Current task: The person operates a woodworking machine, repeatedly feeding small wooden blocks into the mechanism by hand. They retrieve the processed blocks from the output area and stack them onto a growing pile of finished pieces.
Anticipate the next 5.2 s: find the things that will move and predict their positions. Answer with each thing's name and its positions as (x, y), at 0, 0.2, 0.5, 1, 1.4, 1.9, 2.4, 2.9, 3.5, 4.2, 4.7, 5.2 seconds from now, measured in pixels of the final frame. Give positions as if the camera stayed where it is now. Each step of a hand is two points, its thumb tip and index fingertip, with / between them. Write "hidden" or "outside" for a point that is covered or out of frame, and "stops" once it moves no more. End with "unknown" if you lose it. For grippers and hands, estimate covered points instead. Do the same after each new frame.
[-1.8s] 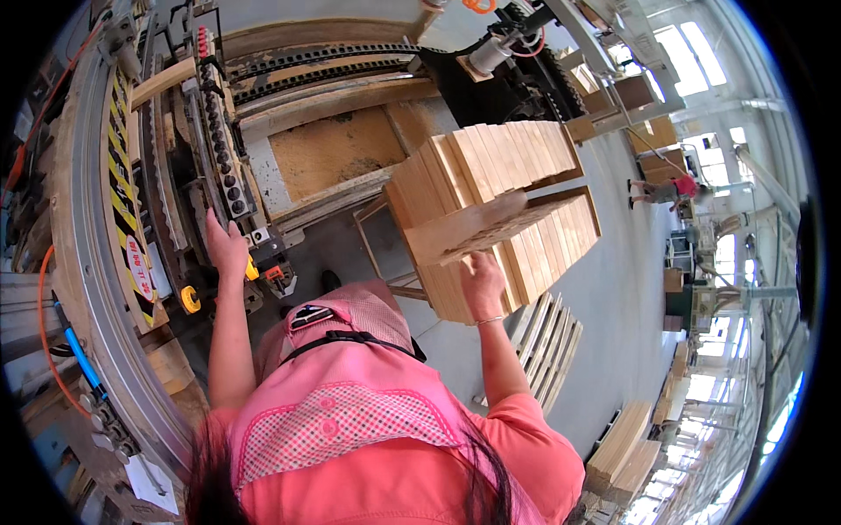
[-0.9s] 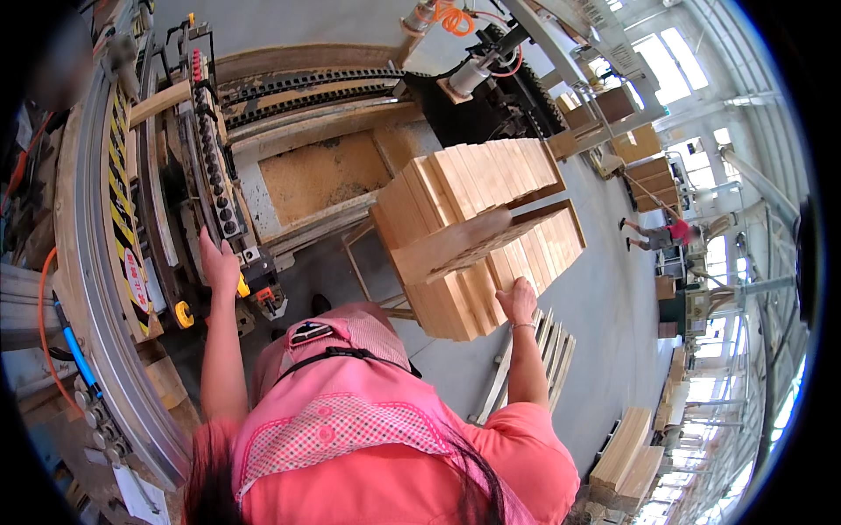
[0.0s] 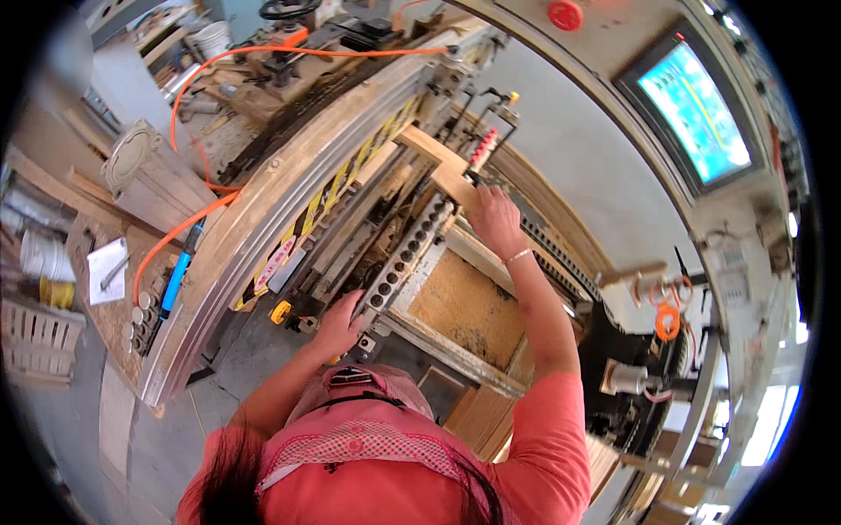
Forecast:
small wooden block: (428, 147) (428, 147) (421, 148) (413, 218) (374, 274) (369, 307) (376, 308) (371, 308) (372, 310) (371, 309) (325, 349) (205, 345)
small wooden block: (459, 188) (437, 149) (427, 141) (427, 205) (431, 178) (424, 146) (427, 146) (424, 145) (420, 141) (419, 142) (420, 145) (427, 157)
left hand: (359, 318)/(359, 290) (361, 323)/(361, 296) (364, 325)/(362, 297) (408, 265)/(404, 239) (388, 281)/(382, 262) (385, 323)/(375, 301) (392, 327)/(381, 303) (388, 328)/(378, 304) (388, 328)/(378, 303) (388, 328)/(378, 305) (328, 349)/(324, 327) (194, 338)/(201, 338)
right hand: (473, 212)/(481, 196) (448, 170)/(456, 162) (432, 164)/(441, 153) (445, 239)/(445, 218) (447, 213)/(455, 194) (431, 169)/(441, 157) (434, 169)/(450, 161) (427, 166)/(443, 159) (416, 158)/(435, 155) (419, 158)/(437, 152) (421, 156)/(442, 150) (438, 163)/(450, 146)

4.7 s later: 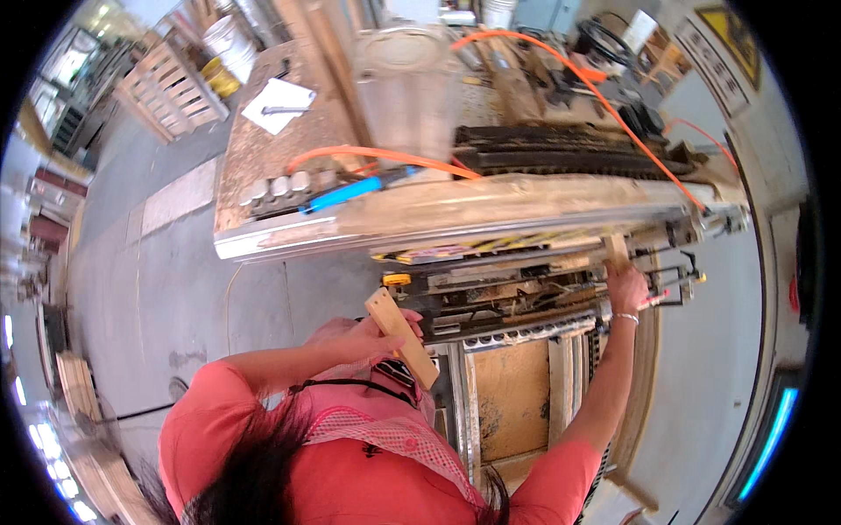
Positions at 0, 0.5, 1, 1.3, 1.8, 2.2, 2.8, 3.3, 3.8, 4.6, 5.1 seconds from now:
small wooden block: (402, 339) (308, 229) (356, 193) (356, 194) (353, 191) hidden hidden hidden hidden hidden hidden
small wooden block: (618, 255) (615, 271) (617, 273) (618, 274) (619, 277) (619, 277) (620, 258) (613, 255) (612, 253) stops
left hand: (404, 341)/(417, 320) (304, 216)/(309, 221) (348, 184)/(352, 183) (351, 187)/(354, 185) (346, 184)/(347, 180) (366, 283)/(372, 280) (445, 343)/(457, 327) stops
right hand: (607, 261)/(624, 271) (614, 280)/(634, 275) (552, 416)/(565, 418) (521, 447)/(526, 457) (524, 446)/(534, 450) (596, 349)/(610, 345) (606, 272)/(621, 270) (600, 275)/(613, 277) (600, 275)/(613, 275) (597, 268)/(611, 272) (596, 268)/(611, 271)

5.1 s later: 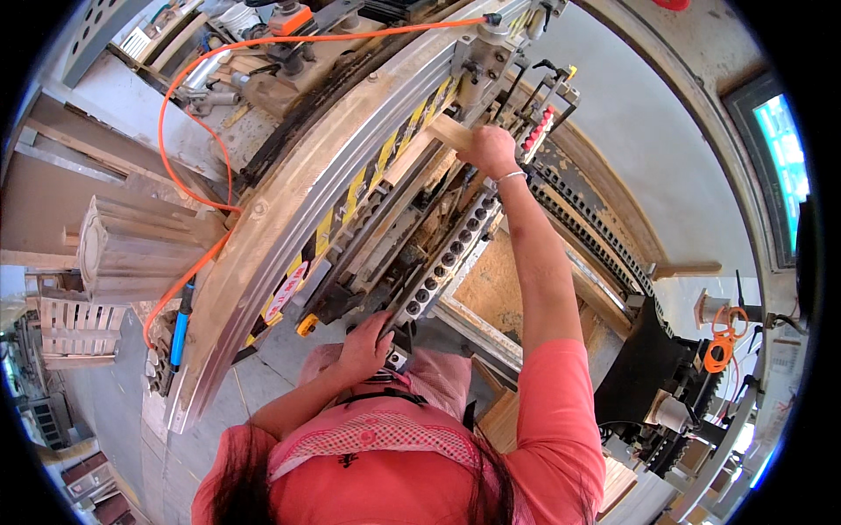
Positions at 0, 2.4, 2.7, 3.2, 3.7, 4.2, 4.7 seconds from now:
small wooden block: (452, 134) (474, 145) (474, 145) (474, 145) (474, 145) (455, 138) (470, 156)
small wooden block: hidden (457, 496) (456, 495) (499, 465) (507, 213) (465, 133) (482, 146)
right hand: (461, 156)/(478, 145) (436, 500)/(450, 510) (438, 498)/(449, 509) (479, 477)/(501, 481) (512, 248)/(533, 228) (473, 160)/(487, 144) (495, 179)/(507, 163)

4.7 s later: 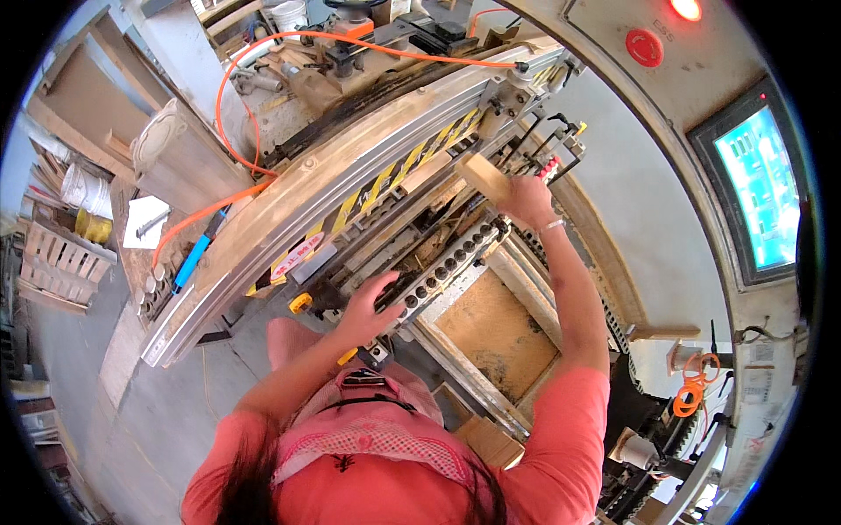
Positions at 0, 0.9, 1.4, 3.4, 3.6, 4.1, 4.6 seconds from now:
small wooden block: (478, 181) (377, 315) stops
small wooden block: (490, 176) (477, 162) (472, 164) (466, 159) stops
left hand: (402, 309)/(396, 273) (381, 327)/(379, 307) (382, 329)/(382, 308) (382, 338)/(382, 312) stops
right hand: (497, 206)/(509, 195) (488, 192)/(502, 177) (476, 186)/(493, 177) (470, 181)/(485, 174) stops

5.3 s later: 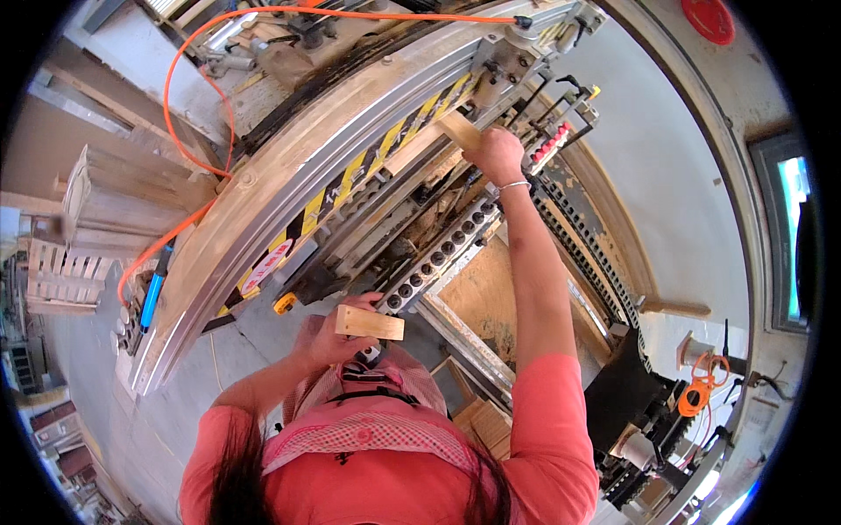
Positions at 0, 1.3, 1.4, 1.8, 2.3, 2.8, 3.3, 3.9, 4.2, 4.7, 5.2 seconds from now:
small wooden block: (369, 324) (221, 300) (219, 276) (229, 242) (221, 244) hidden hidden hidden hidden hidden hidden
small wooden block: (461, 133) (465, 168) (465, 168) (465, 168) (465, 168) (468, 142) (468, 137) (474, 129) stops
left hand: (375, 342)/(374, 312) (212, 299)/(215, 294) (210, 276)/(212, 270) (218, 242)/(219, 236) (224, 257)/(226, 252) (349, 325)/(347, 305) (366, 327)/(362, 309) stops
right hand: (466, 153)/(485, 147) (487, 215)/(502, 200) (488, 244)/(502, 231) (500, 329)/(510, 321) (503, 299)/(517, 291) (482, 165)/(501, 145) (477, 159)/(494, 151) (484, 154)/(501, 147) (480, 152)/(497, 145) stops

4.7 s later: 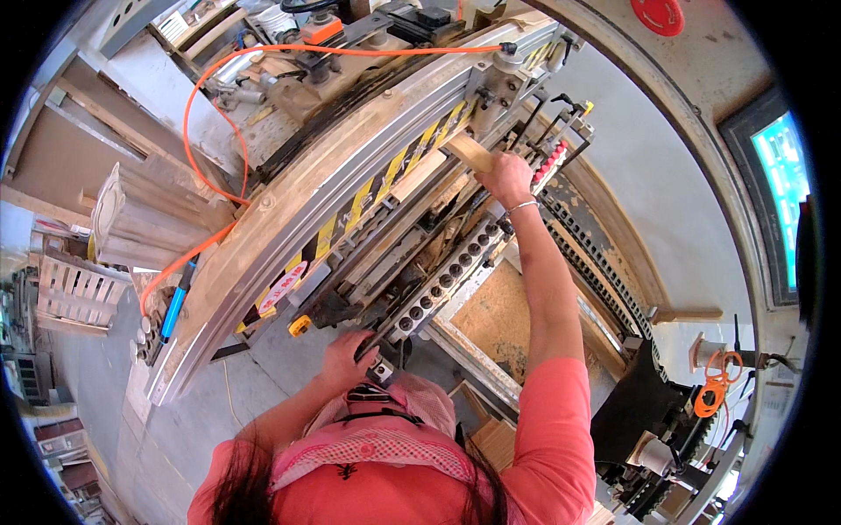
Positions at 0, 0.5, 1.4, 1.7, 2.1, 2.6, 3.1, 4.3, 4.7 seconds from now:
small wooden block: (472, 154) (474, 156) (490, 165) (490, 165) (490, 165) (490, 165) (490, 165) (470, 184) (474, 161)
small wooden block: hidden hidden hidden hidden outside outside (516, 410) (482, 165) (484, 155)
left hand: (376, 351)/(371, 335) (375, 350)/(370, 335) (384, 332)/(386, 308) (384, 328)/(386, 304) (384, 328)/(385, 303) (385, 329)/(387, 304) (383, 338)/(384, 314) (422, 273)/(419, 249) (434, 290)/(438, 269)
right hand: (480, 174)/(497, 166) (478, 174)/(496, 166) (424, 451)/(438, 452) (418, 508)/(430, 515) outside outside (499, 436)/(524, 429) (497, 215)/(511, 198) (502, 179)/(509, 170)

